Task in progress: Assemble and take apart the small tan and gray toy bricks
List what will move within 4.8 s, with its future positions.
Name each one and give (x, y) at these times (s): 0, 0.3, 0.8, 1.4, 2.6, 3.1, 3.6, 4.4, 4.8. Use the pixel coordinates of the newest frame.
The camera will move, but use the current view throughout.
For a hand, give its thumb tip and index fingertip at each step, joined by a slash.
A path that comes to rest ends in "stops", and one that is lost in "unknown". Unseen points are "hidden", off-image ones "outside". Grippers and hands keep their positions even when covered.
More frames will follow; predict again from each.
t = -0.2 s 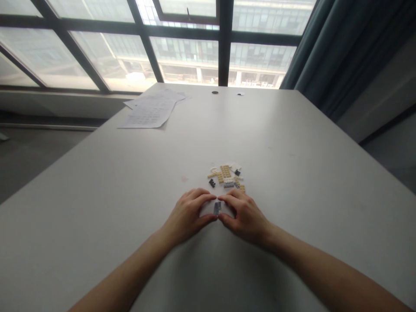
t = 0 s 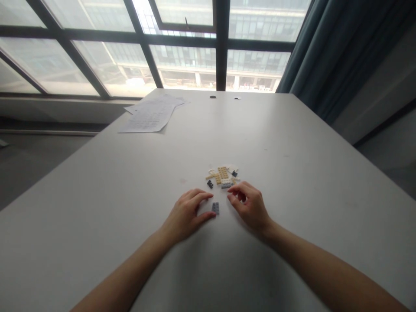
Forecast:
long gray brick: (226, 185) (226, 185) (228, 192) (243, 175) (247, 179) (246, 179) hidden hidden hidden
left hand: (215, 213)/(213, 198) (211, 206)/(211, 197) (209, 206)/(211, 198) (209, 206)/(212, 200) (212, 184)/(216, 182) (221, 181)/(224, 173) (212, 185)/(213, 171) (208, 186)/(210, 174) (206, 186)/(209, 180)
right hand: (231, 195)/(228, 192) (239, 184)/(236, 177) (235, 193)/(229, 190) (247, 178)/(245, 178) (252, 181)/(249, 180) (250, 182)/(249, 180) (239, 191)/(234, 184) (234, 196)/(233, 177) (238, 189)/(239, 175)

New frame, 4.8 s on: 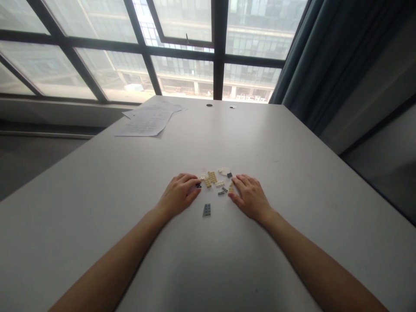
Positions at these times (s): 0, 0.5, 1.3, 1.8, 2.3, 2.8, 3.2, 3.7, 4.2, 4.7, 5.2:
white brick: hidden hidden hidden (227, 169) (217, 202) (217, 209) stops
white brick: hidden hidden hidden hidden hidden hidden (225, 173) (225, 173) (225, 173) (223, 175) (215, 202)
left hand: (199, 189)/(203, 183) (203, 191)/(208, 179) (226, 172)/(227, 172) (225, 173)/(224, 169) (215, 204)/(213, 201) (216, 207)/(215, 207) (218, 210)/(216, 210) (196, 198)/(197, 199) (200, 206)/(202, 206) (201, 206)/(204, 207) (206, 218)/(211, 211)
right hand: (230, 192)/(231, 179) (230, 192)/(228, 177) (236, 184)/(236, 178) (240, 182)/(239, 175) (220, 208)/(216, 194) (222, 211)/(222, 207) (221, 220)/(216, 208) (223, 217)/(222, 205) (228, 184)/(229, 176) (225, 174)/(223, 174) (216, 206)/(219, 199)

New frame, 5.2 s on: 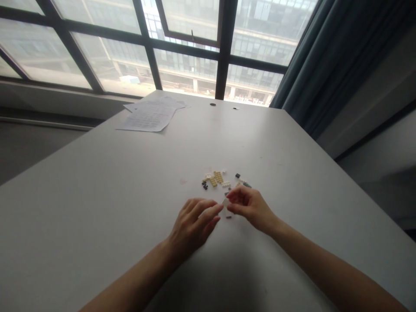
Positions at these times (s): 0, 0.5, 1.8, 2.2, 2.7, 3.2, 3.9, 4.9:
white brick: (226, 202) (224, 221) (234, 210) (236, 208) (234, 209) stops
left hand: (215, 218)/(222, 211) (220, 222)/(221, 222) (221, 224)/(223, 219) (226, 230)/(230, 220) (228, 230)/(230, 220) (227, 230)/(230, 219) (226, 229)/(230, 219) (223, 226)/(229, 219)
right hand: (226, 205)/(228, 198) (226, 224)/(224, 223) (233, 218)/(231, 206) (239, 214)/(235, 204) (234, 215)/(233, 206) (233, 215)/(232, 207) (233, 212)/(233, 202) (235, 211)/(233, 205)

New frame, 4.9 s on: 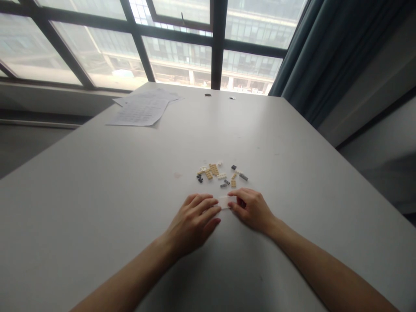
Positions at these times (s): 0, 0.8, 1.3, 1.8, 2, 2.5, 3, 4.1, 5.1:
small tan brick: (233, 184) (233, 184) (233, 184) (233, 184) (233, 184) (233, 184) (233, 184) (237, 192) (236, 193)
left hand: (217, 218)/(223, 211) (210, 215)/(198, 232) (210, 216)/(197, 232) (211, 216)/(197, 232) (210, 216)/(197, 232) (210, 216)/(197, 232) (211, 216)/(197, 233) (213, 218)/(200, 231) (217, 218)/(203, 229)
right hand: (230, 203)/(228, 197) (232, 202)/(244, 210) (232, 201)/(245, 210) (233, 201)/(244, 210) (233, 201)/(245, 210) (233, 201)/(245, 210) (233, 199)/(237, 202) (238, 196)/(234, 191) (236, 195)/(235, 193)

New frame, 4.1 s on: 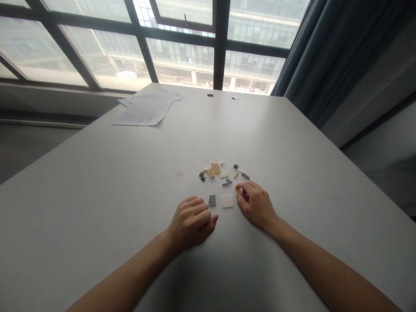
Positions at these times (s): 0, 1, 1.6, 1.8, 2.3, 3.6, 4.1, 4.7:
small tan brick: (239, 191) (238, 192) (238, 193) (238, 191) hidden (221, 211) (218, 210) hidden
left hand: (215, 216)/(202, 228) (219, 216)/(206, 227) (219, 217)/(206, 227) (218, 215)/(209, 223) (219, 219)/(225, 213) (219, 219)/(220, 216) (219, 217)/(218, 210) (218, 217)/(220, 211)
right hand: (240, 195)/(236, 190) (237, 194)/(236, 192) (236, 194)/(238, 194) (237, 192)/(238, 191) (223, 214)/(221, 211) (223, 214)/(223, 208) (227, 209)/(226, 198) (248, 186)/(246, 180)

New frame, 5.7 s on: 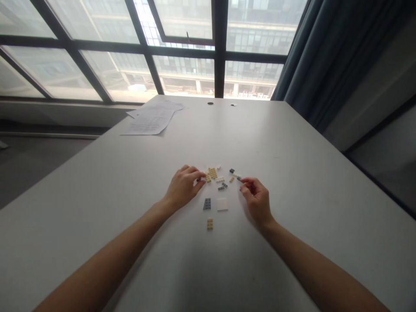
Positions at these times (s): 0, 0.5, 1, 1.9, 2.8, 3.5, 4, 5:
tan plate brick: (208, 178) (208, 178) (208, 178) (222, 178) (226, 200) (226, 198) (226, 198) (229, 196)
left hand: (206, 180)/(208, 178) (191, 175)/(195, 173) (198, 181)/(199, 181) (219, 179)/(222, 176) (228, 198)/(231, 206) (228, 197)/(229, 205) (226, 194)/(233, 202) (230, 201)/(226, 190)
right hand: (242, 186)/(241, 182) (247, 179)/(248, 174) (244, 185)/(242, 183) (237, 188)/(236, 179) (224, 208)/(226, 193) (226, 203)/(226, 193) (224, 204)/(227, 190) (228, 201)/(231, 192)

